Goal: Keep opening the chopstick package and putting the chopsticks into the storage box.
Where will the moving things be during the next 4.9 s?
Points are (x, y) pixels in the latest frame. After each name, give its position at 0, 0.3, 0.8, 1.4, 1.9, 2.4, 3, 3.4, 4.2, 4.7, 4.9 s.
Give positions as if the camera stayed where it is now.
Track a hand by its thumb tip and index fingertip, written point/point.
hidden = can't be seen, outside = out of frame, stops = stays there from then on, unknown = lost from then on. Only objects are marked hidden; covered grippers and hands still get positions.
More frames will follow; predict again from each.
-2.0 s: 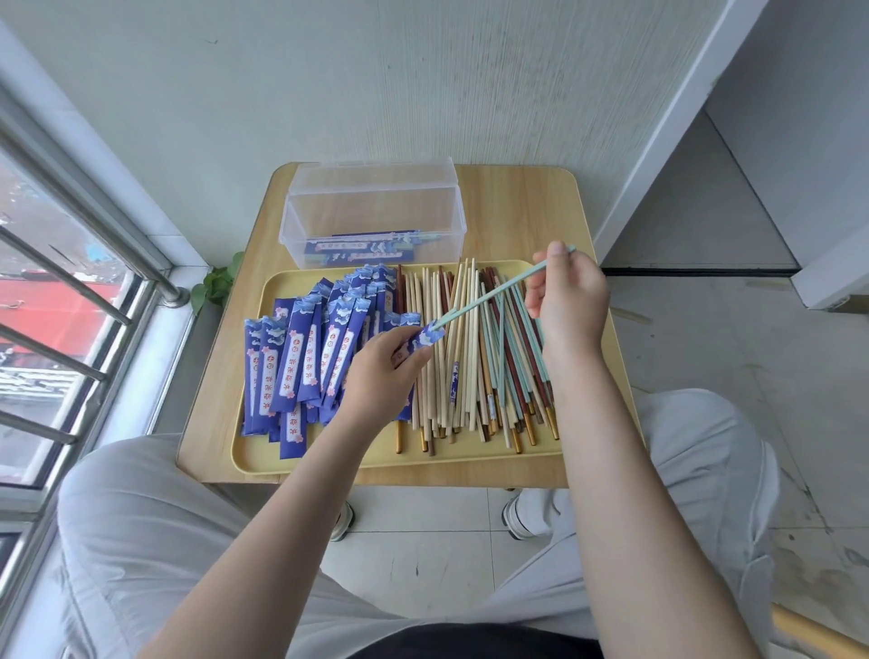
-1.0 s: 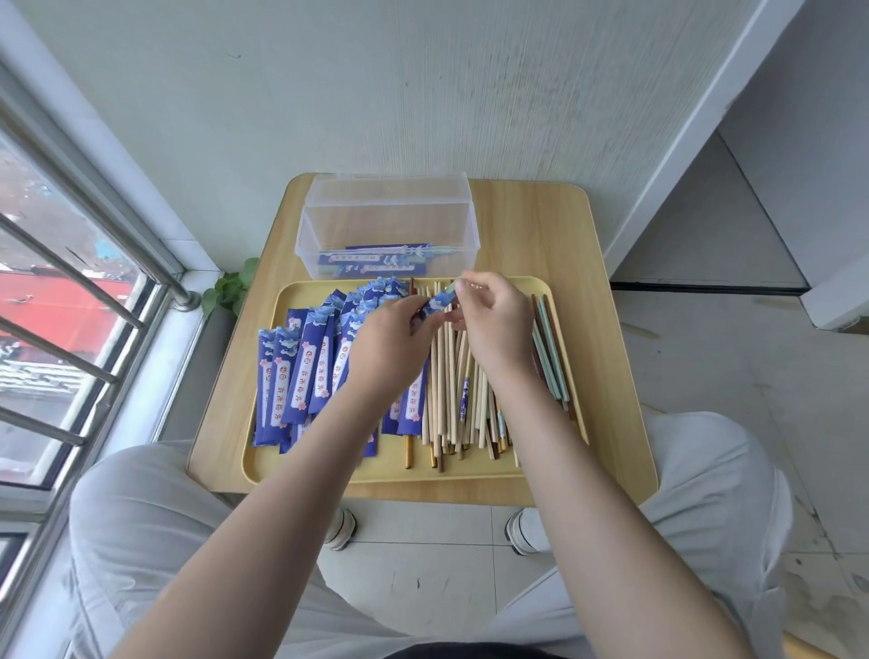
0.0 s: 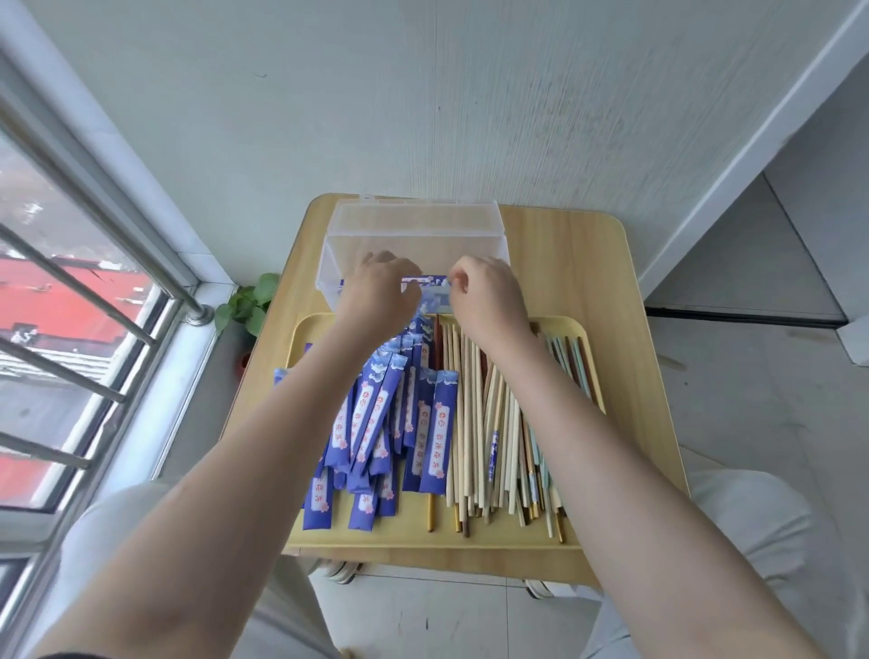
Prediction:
blue paper chopstick sleeve: hidden (409, 392) (413, 390) (497, 386) (426, 382) (462, 406) (469, 423) (463, 422) (413, 387) (464, 440) (446, 456)
mint green chopstick: hidden hidden hidden hidden hidden hidden hidden (547, 404) (492, 392) (491, 431) (474, 410)
left hand: (409, 280)/(414, 275) (386, 388)/(376, 391) (359, 382)/(378, 372) (488, 406)/(511, 380) (421, 355)/(425, 351) (488, 409)/(487, 388) (490, 429)/(480, 406) (481, 428)/(476, 413) (430, 393)/(432, 370) (491, 439)/(479, 420) (475, 426)/(461, 420)
right hand: (466, 278)/(455, 283) (406, 364)/(417, 398) (447, 352)/(441, 358) (478, 386)/(485, 399) (455, 405)/(447, 414) (493, 393)/(479, 409) (549, 424)/(559, 431) (544, 411)/(556, 427) (542, 388)/(530, 380) (534, 374)/(523, 360) (571, 403)/(565, 405)

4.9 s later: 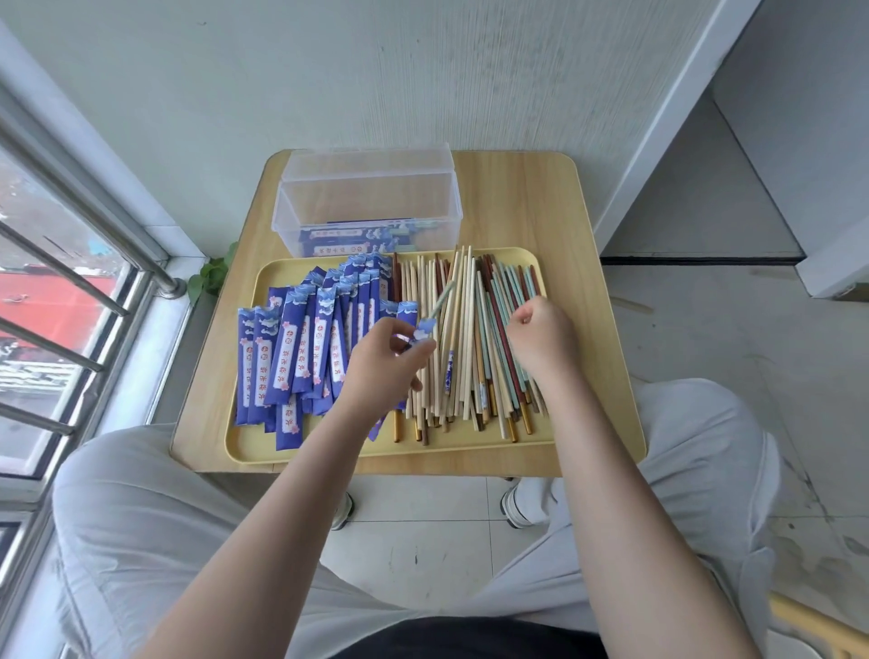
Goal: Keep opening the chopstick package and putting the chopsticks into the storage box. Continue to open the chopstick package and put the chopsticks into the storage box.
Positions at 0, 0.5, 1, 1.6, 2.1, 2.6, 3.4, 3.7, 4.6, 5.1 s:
blue paper chopstick sleeve: (403, 370) (408, 381) (408, 385) (408, 384) (408, 384) (399, 346) (404, 352) (412, 336) (367, 196) (351, 232)
mint green chopstick: (426, 326) (425, 328) (426, 332) (428, 331) (427, 331) (413, 315) (423, 335) (420, 325) (386, 187) hidden
mint green chopstick: hidden hidden hidden hidden (484, 333) (491, 267) (482, 291) (438, 306) (389, 186) hidden
left hand: (428, 339)/(416, 337) (427, 342)/(419, 346) (431, 344)/(423, 347) (433, 343)/(426, 347) (431, 342)/(426, 347) (421, 334)/(403, 328) (432, 348)/(415, 336) (435, 331)/(419, 326) (329, 253)/(330, 240) (327, 303)/(325, 305)
right hand: (518, 316)/(513, 320) (486, 333)/(497, 341) (483, 340)/(493, 329) (483, 340)/(491, 323) (490, 336)/(492, 319) (499, 274)/(494, 266) (505, 261)/(501, 259) (450, 282)/(448, 273) (416, 179)/(421, 176) (401, 260)/(400, 277)

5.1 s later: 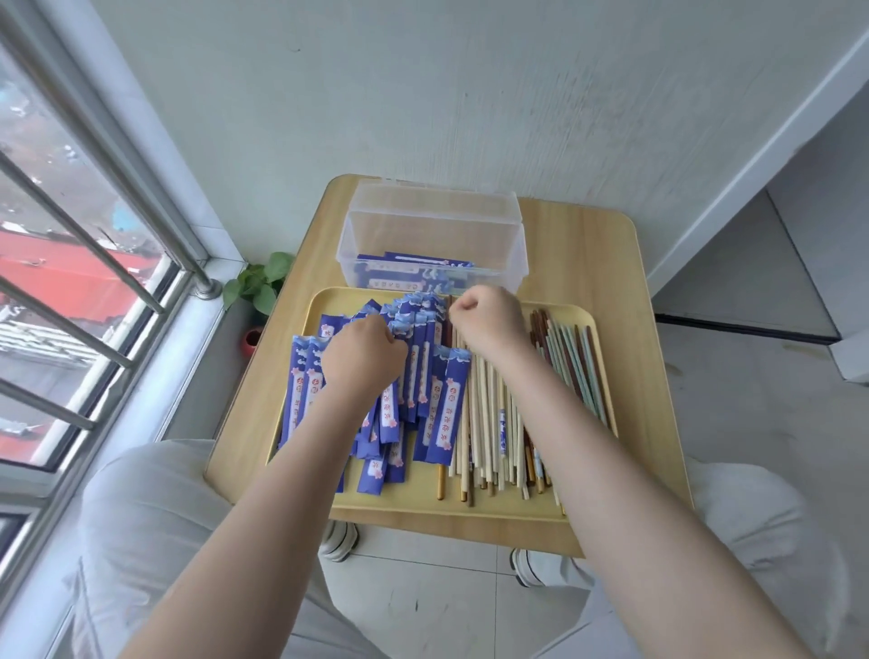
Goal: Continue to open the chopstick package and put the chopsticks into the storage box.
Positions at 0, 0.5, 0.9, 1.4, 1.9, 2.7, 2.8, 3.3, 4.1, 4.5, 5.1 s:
blue paper chopstick sleeve: hidden (445, 340) (466, 352) (488, 386) (485, 392) (479, 387) (468, 379) (447, 381) (454, 394) (451, 452) (434, 438)
mint green chopstick: hidden hidden hidden hidden hidden (569, 341) (547, 354) (532, 351) (558, 354) (503, 387) (450, 411)
mint green chopstick: hidden hidden hidden hidden hidden (567, 350) (548, 363) (500, 384) (500, 384) (500, 384) (497, 374)
left hand: (383, 341)/(379, 342) (389, 358)/(384, 359) (482, 331)/(478, 346) (508, 389)/(505, 402) (507, 395)/(495, 416) (501, 389)/(492, 404) (486, 381)/(482, 388) (462, 381)/(456, 397) (484, 398)/(477, 376) (486, 390)/(504, 417) (465, 395)/(464, 409)
right hand: (465, 309)/(461, 325) (449, 361)/(458, 373) (458, 378)/(474, 388) (566, 394)/(571, 400) (586, 401)/(597, 386) (572, 362)/(567, 367) (556, 362)/(548, 364) (547, 351)/(531, 363) (602, 328)/(578, 343) (514, 354)/(528, 336) (522, 391)/(530, 398)

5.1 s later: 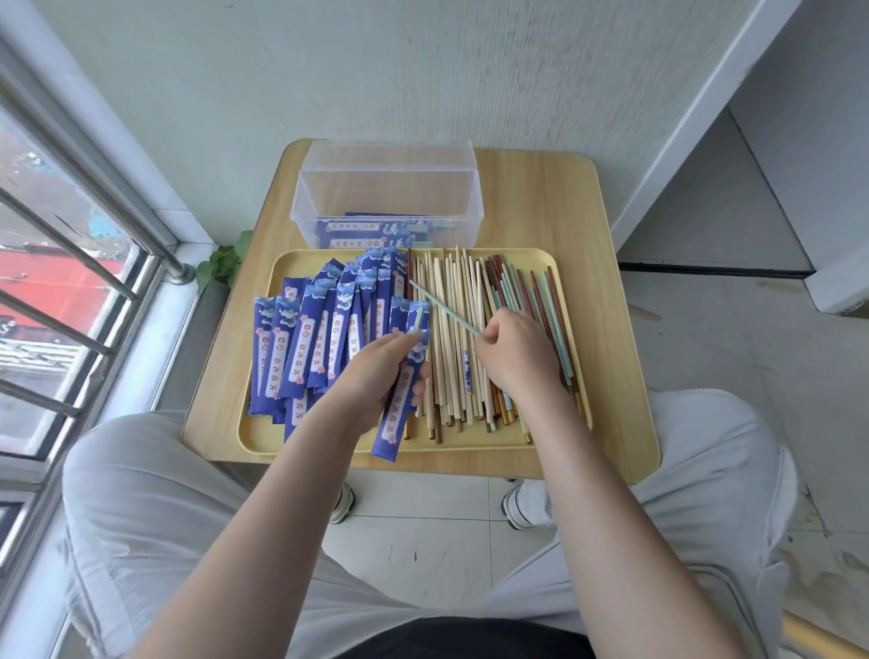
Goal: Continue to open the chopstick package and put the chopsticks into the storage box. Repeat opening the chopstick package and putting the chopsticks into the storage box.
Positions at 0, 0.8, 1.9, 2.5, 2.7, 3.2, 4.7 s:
blue paper chopstick sleeve: (402, 383) (407, 399) (379, 217) (370, 214) (368, 227) stops
mint green chopstick: (411, 353) (423, 378) (406, 215) (389, 206) hidden hidden hidden
mint green chopstick: (458, 317) (507, 302) (413, 214) (392, 204) hidden hidden hidden
blue paper chopstick sleeve: (413, 363) (413, 363) (413, 363) (413, 363) (413, 363) (413, 363) (431, 363)
left hand: (424, 337)/(425, 351) (450, 373)/(459, 371) (419, 229)/(417, 205) (342, 220)/(343, 213) (343, 224)/(343, 212) (352, 293)/(346, 295) (464, 343)/(455, 351)
right hand: (483, 331)/(491, 336) (548, 267)/(538, 269) (441, 207)/(438, 214) (408, 186)/(416, 196) (420, 186)/(425, 206) (404, 311)/(431, 303) (514, 334)/(531, 330)

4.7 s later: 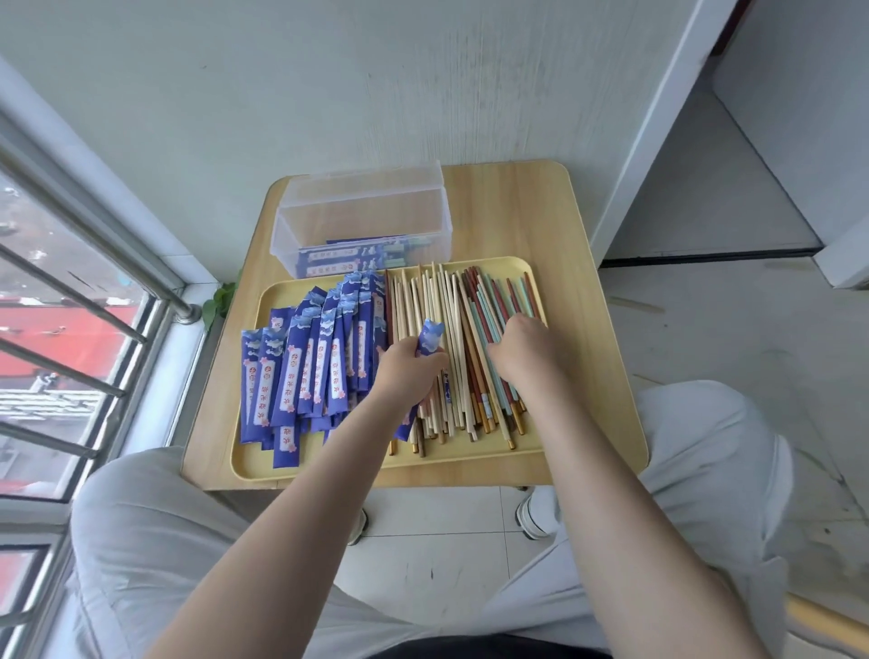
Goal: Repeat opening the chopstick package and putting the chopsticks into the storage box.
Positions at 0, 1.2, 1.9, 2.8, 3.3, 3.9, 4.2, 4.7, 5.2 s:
blue paper chopstick sleeve: (415, 378) (411, 382) (389, 362) (397, 356) (413, 360) (426, 400) (424, 401) (401, 398) (385, 405)
mint green chopstick: hidden (482, 340) (440, 339) (485, 296) (461, 319) (435, 369) (434, 370) (411, 365) (399, 368)
mint green chopstick: hidden hidden hidden hidden hidden hidden (500, 339) (476, 300) (471, 289)
left hand: (442, 356)/(434, 364) (432, 354)/(433, 363) (416, 334)/(414, 346) (422, 345)/(421, 345) (439, 349)/(437, 362) (451, 347)/(453, 360) (448, 349)/(447, 367) (423, 352)/(427, 359) (416, 373)/(414, 371)
right hand: (493, 343)/(510, 336) (481, 336)/(499, 350) (430, 325)/(436, 328) (512, 269)/(495, 276) (480, 288)/(485, 281) (503, 353)/(514, 362) (512, 364)/(507, 360) (488, 296)/(473, 294) (492, 268)/(478, 268)

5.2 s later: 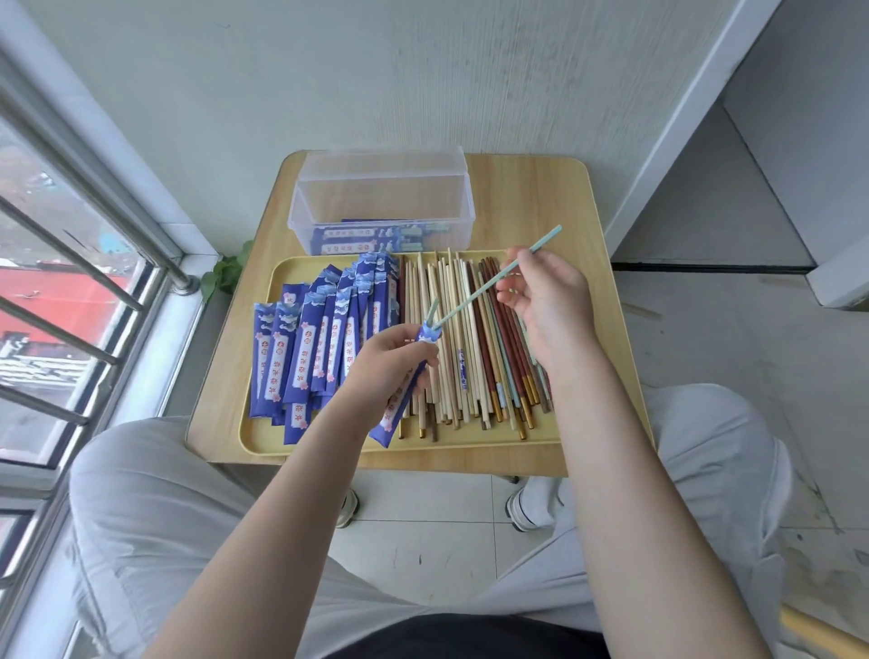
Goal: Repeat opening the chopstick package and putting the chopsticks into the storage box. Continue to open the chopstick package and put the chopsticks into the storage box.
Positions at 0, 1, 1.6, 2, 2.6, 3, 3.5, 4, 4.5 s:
blue paper chopstick sleeve: (403, 387) (421, 308) (391, 196) (358, 226) stops
mint green chopstick: (418, 352) (432, 299) (412, 190) hidden hidden hidden hidden hidden hidden
mint green chopstick: (497, 277) (441, 293) (415, 188) hidden hidden hidden hidden hidden hidden
left hand: (435, 357)/(434, 356) (435, 318)/(439, 307) (352, 237)/(349, 216) (355, 242)/(349, 216) (309, 221)/(286, 203) (306, 227)/(293, 222) (308, 324)/(290, 316) (320, 326)/(280, 298) (376, 285)/(378, 277)
right hand: (520, 258)/(507, 256) (453, 272)/(450, 273) (449, 179)/(448, 176) (435, 194)/(426, 199) (390, 195)/(420, 196) (383, 181)/(388, 200) (385, 315)/(401, 297) (390, 328)/(400, 309) (400, 306)/(406, 306)

